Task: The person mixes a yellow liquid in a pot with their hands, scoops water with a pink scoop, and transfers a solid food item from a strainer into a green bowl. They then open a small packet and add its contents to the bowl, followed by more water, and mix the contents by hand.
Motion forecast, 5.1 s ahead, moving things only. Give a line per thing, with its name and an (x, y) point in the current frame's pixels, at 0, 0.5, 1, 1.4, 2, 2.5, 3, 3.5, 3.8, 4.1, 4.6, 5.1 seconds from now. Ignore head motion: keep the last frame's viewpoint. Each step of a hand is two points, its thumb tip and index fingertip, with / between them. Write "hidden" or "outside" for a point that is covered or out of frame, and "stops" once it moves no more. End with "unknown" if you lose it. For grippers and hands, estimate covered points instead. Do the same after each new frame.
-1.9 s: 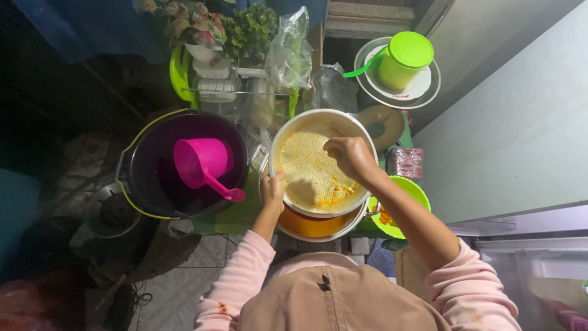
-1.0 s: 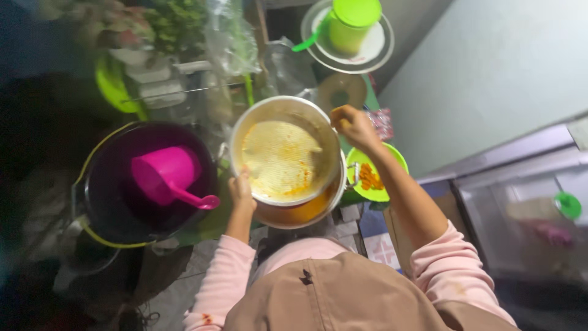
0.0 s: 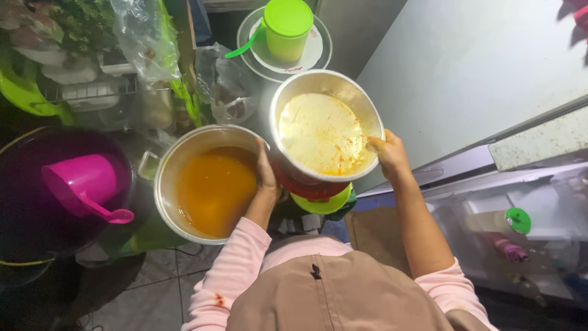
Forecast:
round metal strainer: (326, 126) (362, 115) (320, 126) (309, 120) (336, 134) (337, 158) (314, 174) (318, 185) (316, 190) (318, 193) (325, 183) (325, 183)
green plastic bowl: (322, 199) (322, 199) (322, 199) (322, 199) (368, 199) (414, 216) (368, 171) (324, 164) (323, 166) (327, 164) (350, 139) (311, 138)
red plastic bowl: (311, 184) (319, 129) hidden hidden hidden hidden hidden hidden hidden hidden hidden hidden
orange food pulp: (317, 188) (317, 188) (317, 188) (317, 188) (370, 202) (419, 224) (377, 162) (325, 175) (335, 182) stops
left hand: (260, 145)/(282, 143) (281, 153)/(278, 137) (268, 155)/(268, 150) (254, 152)/(263, 150) (287, 166)/(286, 159) (301, 184)/(298, 181) (292, 196)/(289, 193) (288, 201)/(284, 197) (290, 201)/(285, 196) (295, 200)/(286, 194) (323, 201)/(302, 192) (289, 172)/(289, 163)
right hand: (369, 140)/(367, 132) (384, 146)/(376, 140) (363, 135)/(357, 138) (347, 166)/(358, 164) (399, 182)/(395, 173) (450, 193)/(443, 185) (399, 169)/(403, 156) (353, 173)/(355, 166) (355, 180)/(354, 171) (359, 176)/(359, 171) (372, 162)/(372, 160) (356, 160)/(356, 159)

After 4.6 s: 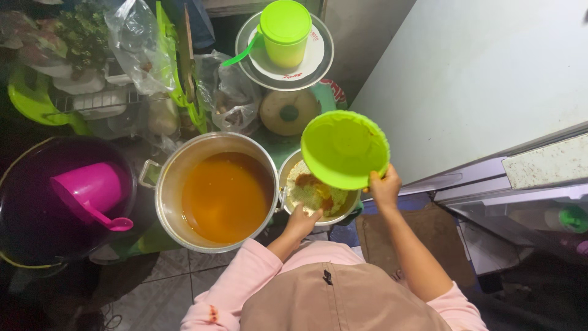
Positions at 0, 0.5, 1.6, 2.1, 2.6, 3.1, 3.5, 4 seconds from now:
round metal strainer: (317, 189) (317, 189) (330, 181) (341, 174) (333, 167) (326, 182) (328, 182) (336, 203)
green plastic bowl: (345, 150) (305, 147) (278, 157) (260, 155) (259, 151) (254, 147) (261, 146) (299, 163)
orange food pulp: (317, 189) (317, 189) (328, 186) (338, 177) (328, 175) (308, 204) hidden hidden
left hand: (321, 210)/(302, 199) (286, 181)/(287, 170) (264, 185)/(266, 179) (252, 187)/(254, 180) (253, 186)/(254, 177) (252, 183)/(251, 172) (256, 182)/(255, 173) (284, 191)/(280, 183)
right hand: (373, 171)/(373, 168) (356, 168)/(357, 166) (362, 180)/(368, 172) (378, 174)/(382, 166) (364, 181)/(369, 175) (363, 194)/(363, 188) (362, 188)/(369, 181) (361, 174)/(361, 173)

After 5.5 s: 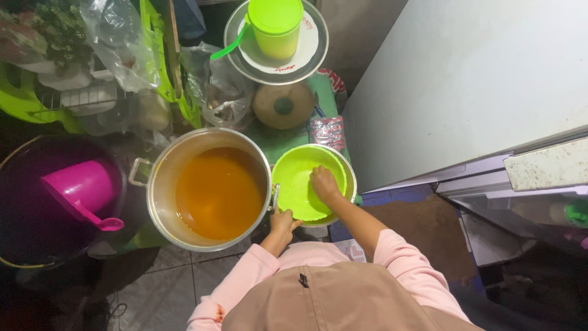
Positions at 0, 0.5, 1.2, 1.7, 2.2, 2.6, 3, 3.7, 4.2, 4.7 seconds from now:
shiny multipack of red packets: (327, 133) (327, 133) (327, 133) (327, 133) (327, 133) (331, 124) (319, 118) (294, 130) (297, 126) hidden
left hand: (291, 212)/(285, 199) (292, 212)/(286, 202) (287, 167)/(283, 153) (301, 149)/(296, 131) (307, 148)/(302, 130) (307, 145)/(303, 130) (304, 137)/(300, 125) (281, 133)/(282, 125) (283, 134)/(283, 117) (283, 132)/(284, 114)
right hand: (314, 179)/(315, 179) (343, 167)/(342, 164) (351, 156)/(350, 155) (343, 151)/(342, 152) (336, 151)/(339, 156) (344, 134)/(342, 136) (327, 111)/(324, 115) (305, 119)/(302, 122) (305, 111)/(315, 117) (287, 125)/(286, 121)

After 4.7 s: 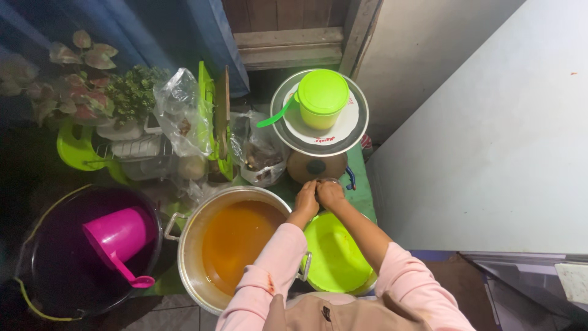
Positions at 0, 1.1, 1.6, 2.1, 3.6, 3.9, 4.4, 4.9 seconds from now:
shiny multipack of red packets: hidden (321, 192) (328, 203) hidden hidden hidden hidden hidden
small clear packet with red print: hidden hidden (323, 189) (335, 220) (347, 260) (341, 238) (338, 261) (327, 280)
left hand: (314, 198)/(316, 180) (315, 198)/(315, 181) (324, 198)/(320, 183) (333, 219)/(332, 210) (344, 268)/(343, 240) (335, 265)/(325, 239) (333, 271)/(331, 249) (332, 285)/(331, 262)
right hand: (317, 190)/(317, 185) (324, 194)/(324, 189) (331, 192)/(329, 185) (347, 204)/(346, 204) (368, 236)/(363, 236) (371, 238)/(367, 238) (371, 255)/(362, 245) (345, 261)/(341, 253)

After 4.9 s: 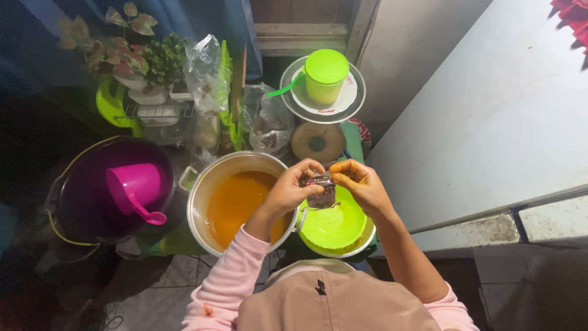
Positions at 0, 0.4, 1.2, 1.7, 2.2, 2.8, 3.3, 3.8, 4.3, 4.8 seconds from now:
small clear packet with red print: (320, 190) (321, 185) (331, 188) (339, 186) (344, 186) (345, 181) (349, 179) (356, 176) (357, 172) (347, 166)
left hand: (324, 190)/(324, 174) (314, 177)/(313, 172) (336, 166)/(337, 166) (343, 164)/(343, 163) (347, 165)/(347, 164) (343, 157)/(344, 159) (345, 157)/(346, 159) (340, 153)/(342, 154) (352, 170)/(346, 153) (340, 164)/(333, 148)
right hand: (336, 175)/(333, 171) (334, 170)/(334, 169) (345, 165)/(343, 166) (351, 160)/(348, 162) (351, 158)/(348, 160) (354, 153)/(351, 156) (361, 153)/(356, 157) (399, 140)/(393, 143) (405, 139)/(400, 141) (409, 146)/(405, 149)

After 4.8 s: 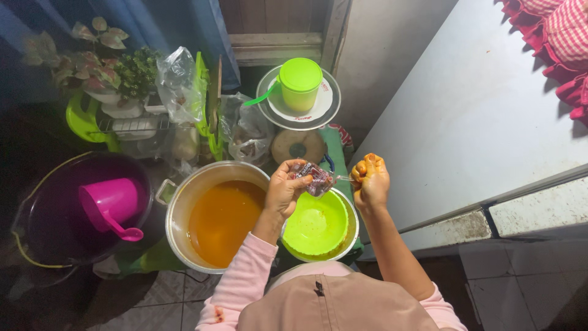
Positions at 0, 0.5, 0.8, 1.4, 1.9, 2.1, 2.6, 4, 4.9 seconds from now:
small clear packet with red print: (314, 178) (297, 169) (298, 176) (284, 180) (283, 180) (282, 179) (300, 185) (296, 181) (300, 178)
dark brown paste block: hidden hidden hidden hidden hidden hidden (301, 189) (320, 182) (319, 183)
left hand: (307, 177)/(300, 161) (289, 169)/(282, 153) (286, 178)/(280, 161) (274, 179)/(274, 168) (274, 181)/(275, 169) (274, 180)/(273, 172) (288, 181)/(289, 179) (286, 180)/(284, 178) (305, 188)/(299, 175)
right hand: (372, 155)/(369, 159) (371, 158)/(366, 158) (340, 165)/(340, 162) (322, 169)/(324, 167) (316, 173)/(315, 169) (319, 172)/(315, 167) (319, 183)/(316, 177) (324, 187)/(325, 179) (317, 194)/(321, 172)

